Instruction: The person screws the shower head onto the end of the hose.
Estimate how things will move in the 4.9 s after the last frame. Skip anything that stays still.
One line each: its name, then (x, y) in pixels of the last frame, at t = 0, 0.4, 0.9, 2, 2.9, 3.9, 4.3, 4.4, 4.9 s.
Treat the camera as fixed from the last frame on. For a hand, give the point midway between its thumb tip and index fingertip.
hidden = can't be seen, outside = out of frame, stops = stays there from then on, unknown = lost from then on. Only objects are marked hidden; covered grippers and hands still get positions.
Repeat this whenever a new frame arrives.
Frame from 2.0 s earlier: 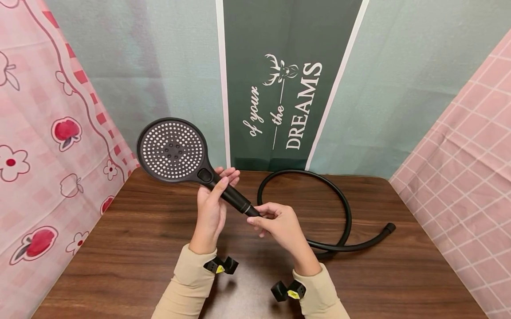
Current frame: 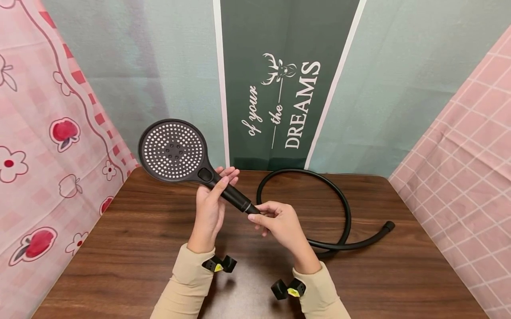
left hand: (228, 172) (226, 171) (222, 170) (160, 163) (150, 165) stops

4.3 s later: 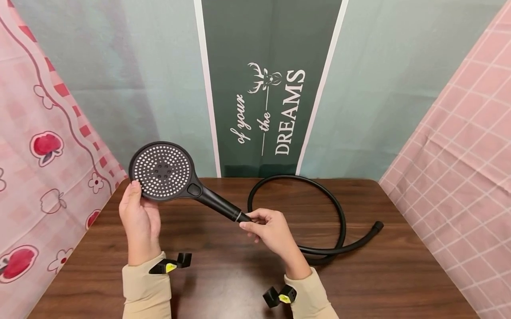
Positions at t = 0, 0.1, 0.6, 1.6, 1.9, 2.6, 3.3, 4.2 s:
black handheld shower head: (181, 182) (182, 182) (181, 182) (182, 179) (181, 179) (185, 186) (188, 195) (188, 199)
right hand: (246, 225) (246, 226) (246, 226) (236, 223) (231, 221) (228, 223) (225, 231) (226, 234)

